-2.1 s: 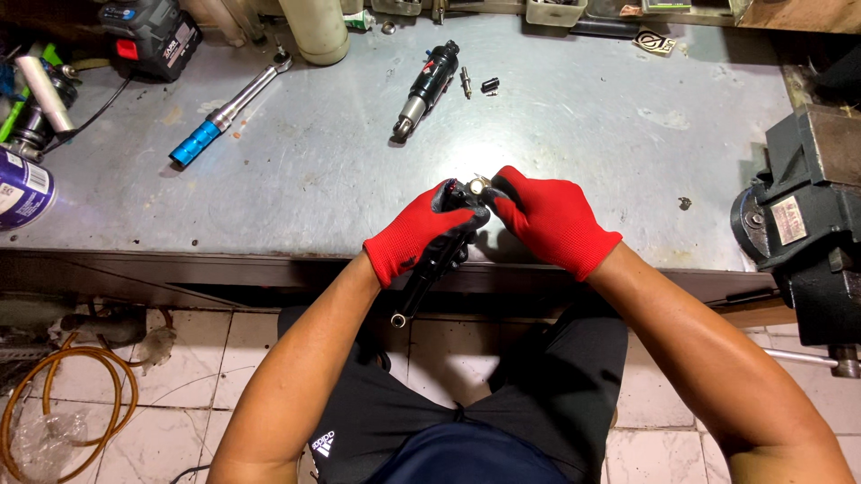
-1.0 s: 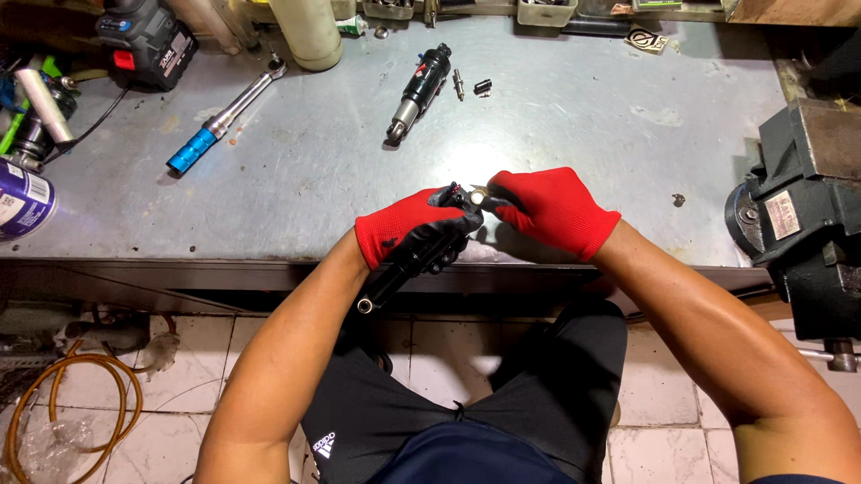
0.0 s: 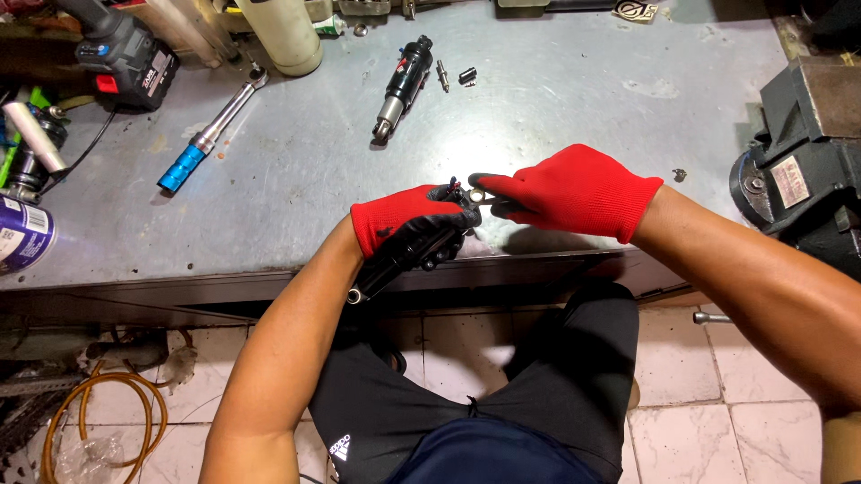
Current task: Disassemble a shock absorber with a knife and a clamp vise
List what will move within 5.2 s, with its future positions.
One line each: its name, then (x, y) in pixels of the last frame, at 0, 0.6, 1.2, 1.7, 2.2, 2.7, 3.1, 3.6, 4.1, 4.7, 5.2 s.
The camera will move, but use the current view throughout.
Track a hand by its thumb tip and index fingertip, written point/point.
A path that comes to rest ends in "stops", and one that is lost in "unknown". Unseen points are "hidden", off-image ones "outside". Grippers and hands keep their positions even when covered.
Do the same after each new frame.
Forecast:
black shock absorber with blue lever: (414, 245) (425, 248) (419, 239) (415, 216) (402, 212) (396, 212) (398, 214) (397, 213) (425, 206) (426, 224) (430, 238)
black-handled knife: (530, 202) (506, 217) (489, 215) (535, 212) (531, 207) (509, 161) (520, 186) (527, 202) (518, 194) (508, 201) (518, 202)
small brass bushing: (475, 195) (465, 179) (450, 169) (463, 187) (474, 203) (473, 201) (472, 199) (470, 196) (468, 164) (452, 154) (466, 171)
left hand: (471, 212)/(477, 223) (475, 201)/(476, 204) (454, 181)/(458, 186) (468, 222)/(459, 179) (467, 227)/(462, 181) (468, 227)/(465, 182) (470, 222)/(463, 180) (470, 218)/(459, 175) (473, 182)/(469, 152) (442, 132)/(463, 178) (475, 196)/(468, 172)
right hand: (512, 211)/(486, 184) (481, 211)/(473, 174) (467, 206)/(467, 166) (506, 196)/(499, 181) (500, 206)/(496, 195) (488, 200)/(500, 188) (503, 209)/(502, 201) (492, 203)/(500, 201) (490, 166)/(483, 177) (485, 182)/(474, 152) (497, 188)/(477, 151)

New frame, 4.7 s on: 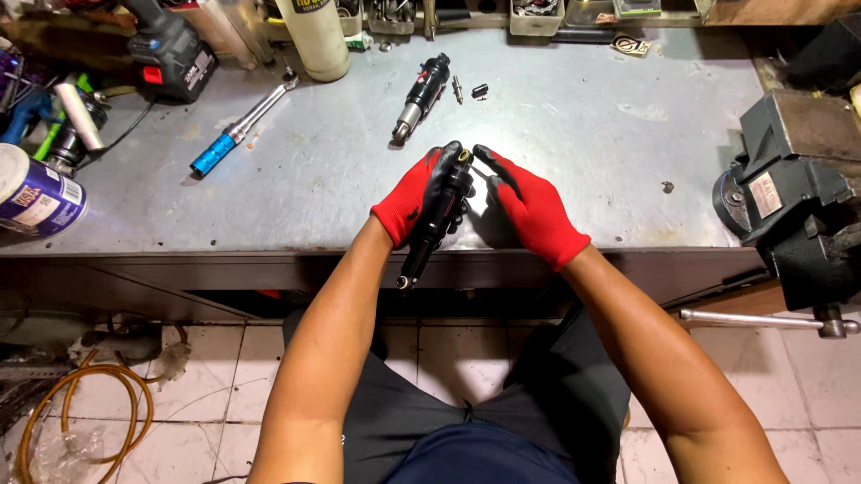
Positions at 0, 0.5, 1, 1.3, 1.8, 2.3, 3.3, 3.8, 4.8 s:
black-handled knife: (513, 200) (521, 204) (529, 193) (530, 185) (539, 177) (539, 164) hidden hidden (540, 152)
small brass bushing: (464, 156) (476, 170) (479, 176) (479, 176) (473, 162) (476, 162) (487, 167) (487, 149) (489, 115)
left hand: (457, 136)/(472, 179) (484, 191)/(478, 172) (489, 199)/(484, 178) (490, 204)/(487, 178) (486, 191)/(474, 162) (495, 197)/(477, 174) (496, 202)/(484, 179) (478, 185)/(470, 153) (460, 168)/(455, 142)
right hand: (493, 181)/(483, 156) (502, 189)/(486, 156) (505, 192)/(490, 169) (508, 187)/(500, 176) (509, 172)/(514, 159) (520, 161)/(527, 134) (495, 181)/(491, 158) (504, 137)/(507, 124) (532, 103)/(532, 107)

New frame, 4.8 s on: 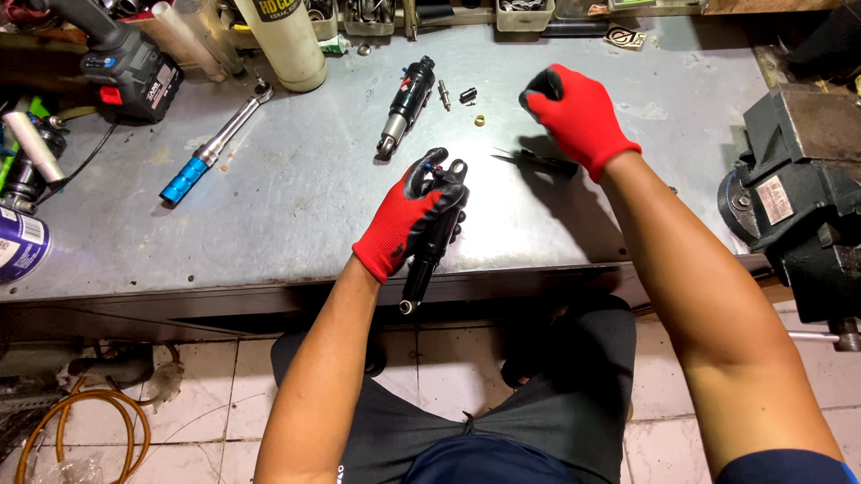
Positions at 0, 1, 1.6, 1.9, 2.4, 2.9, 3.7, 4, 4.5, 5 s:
black shock absorber with blue lever: (432, 235) (438, 247) (437, 247) (438, 246) (441, 246) (444, 243) (438, 253) stops
black-handled knife: (538, 160) (508, 191) (529, 224) (522, 229) (514, 218) (504, 219) (517, 216) (522, 207) (518, 214) (520, 214)
left hand: (454, 187)/(447, 154) (466, 196)/(471, 173) (467, 194)/(471, 185) (467, 196)/(474, 186) (473, 198)/(480, 189) (462, 185)/(470, 188) (469, 189)/(477, 204) (469, 189)/(478, 206) (468, 187)/(472, 205) (464, 180)/(479, 208)
right hand: (528, 108)/(527, 112) (475, 176)/(468, 172) (505, 189)/(491, 177) (497, 208)/(487, 183) (495, 201)/(484, 176) (482, 205)/(475, 178) (496, 205)/(482, 187) (503, 204)/(486, 189) (492, 208)/(485, 199) (493, 204)/(478, 183)

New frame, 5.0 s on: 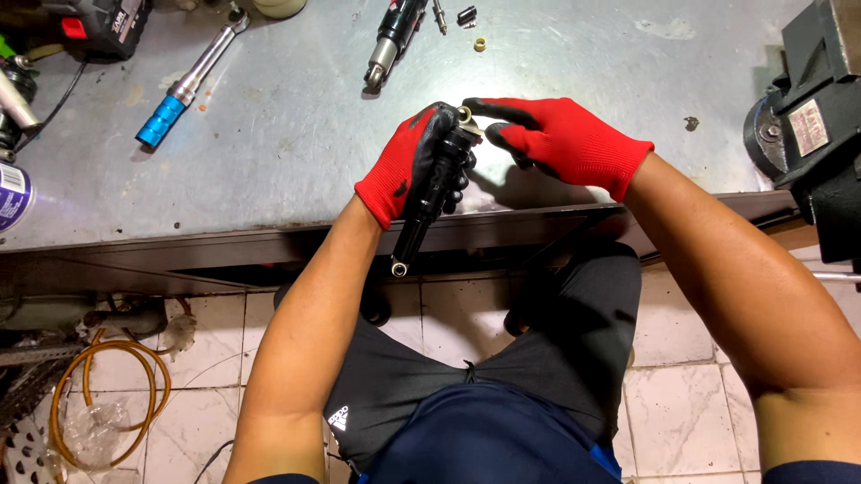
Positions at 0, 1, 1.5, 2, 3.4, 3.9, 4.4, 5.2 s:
black-handled knife: (518, 145) (501, 152) (508, 150) (490, 156) (516, 145) (510, 142) (525, 144) (526, 144)
left hand: (455, 106)/(473, 140) (444, 102)/(461, 126) (449, 99)/(472, 133) (444, 97)/(463, 131) (442, 101)/(458, 126) (443, 104)/(459, 124) (459, 113)/(475, 130) (485, 143)/(492, 138)
right hand: (488, 134)/(473, 112) (485, 133)/(475, 113) (484, 135)/(468, 120) (474, 143)/(468, 118) (498, 130)/(482, 114) (491, 135)/(485, 128) (504, 132)/(489, 123) (503, 128)/(489, 117)

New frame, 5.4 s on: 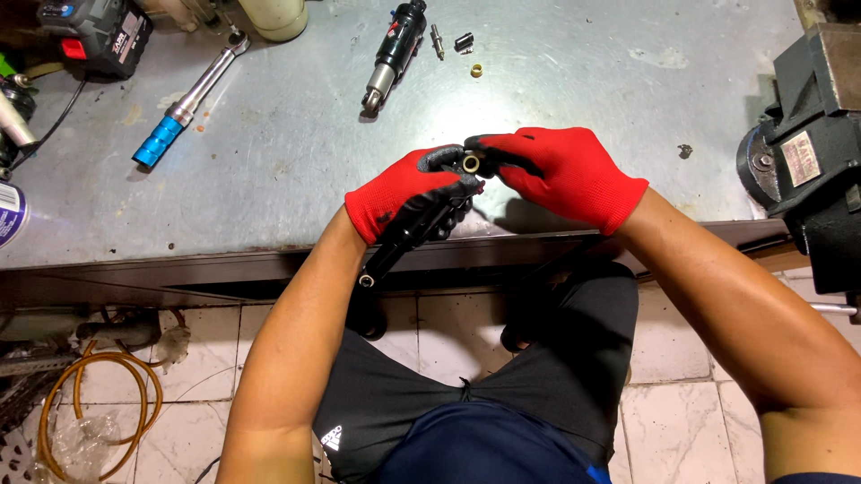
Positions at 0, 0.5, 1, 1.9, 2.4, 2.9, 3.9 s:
black shock absorber with blue lever: (418, 222) (421, 222) (400, 194) (392, 183) stops
black-handled knife: (518, 163) (519, 158) (543, 158) (529, 182) (526, 170) (516, 141) (518, 174)
left hand: (479, 178)/(488, 172) (480, 184)/(487, 173) (471, 197)/(470, 159) (465, 192)/(461, 157) (466, 191)/(460, 160) (465, 188)/(457, 161) (469, 184)/(456, 157)
right hand: (501, 157)/(488, 148) (499, 156)/(480, 143) (517, 160)/(506, 135) (508, 188)/(500, 176) (499, 184)/(501, 178) (492, 170)/(502, 165) (478, 177)/(497, 184)

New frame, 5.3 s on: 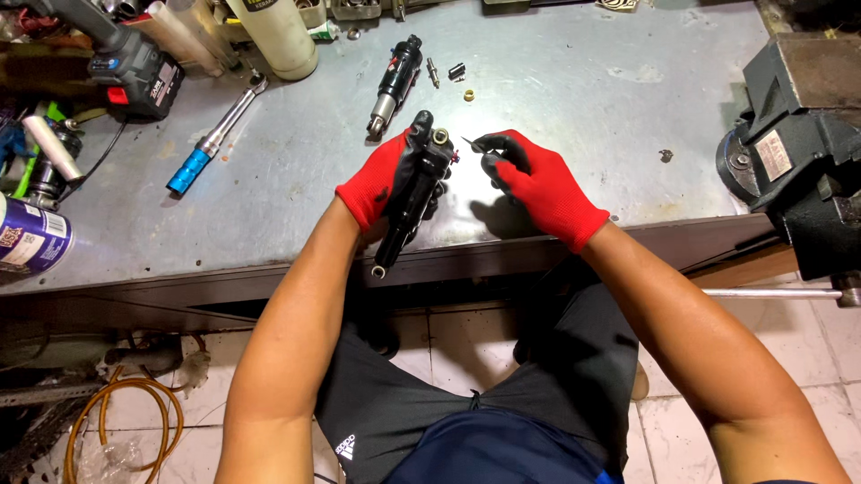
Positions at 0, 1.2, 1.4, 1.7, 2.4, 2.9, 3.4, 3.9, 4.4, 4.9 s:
black shock absorber with blue lever: (413, 203) (418, 217) (417, 216) (417, 215) (416, 218) (417, 220) (422, 218) (399, 182) (394, 177) (393, 173)
black-handled knife: (514, 168) (509, 166) (507, 165) (493, 165) (493, 179) (492, 176) (497, 170) (535, 138) stops
left hand: (446, 117)/(449, 145) (469, 190)/(470, 169) (467, 187)/(468, 169) (463, 177)/(463, 167) (454, 164)/(458, 167) (467, 178)/(465, 168) (476, 177)/(472, 164) (450, 176)/(444, 134) (447, 163)/(441, 121) (448, 152)/(440, 117)
right hand: (485, 156)/(479, 147) (487, 173)/(485, 163) (490, 173)/(485, 161) (484, 172)/(477, 158) (474, 168)/(462, 151) (478, 165)/(467, 148) (482, 156)/(470, 151) (510, 134)/(516, 123) (462, 139)/(466, 124) (457, 135)/(454, 130)

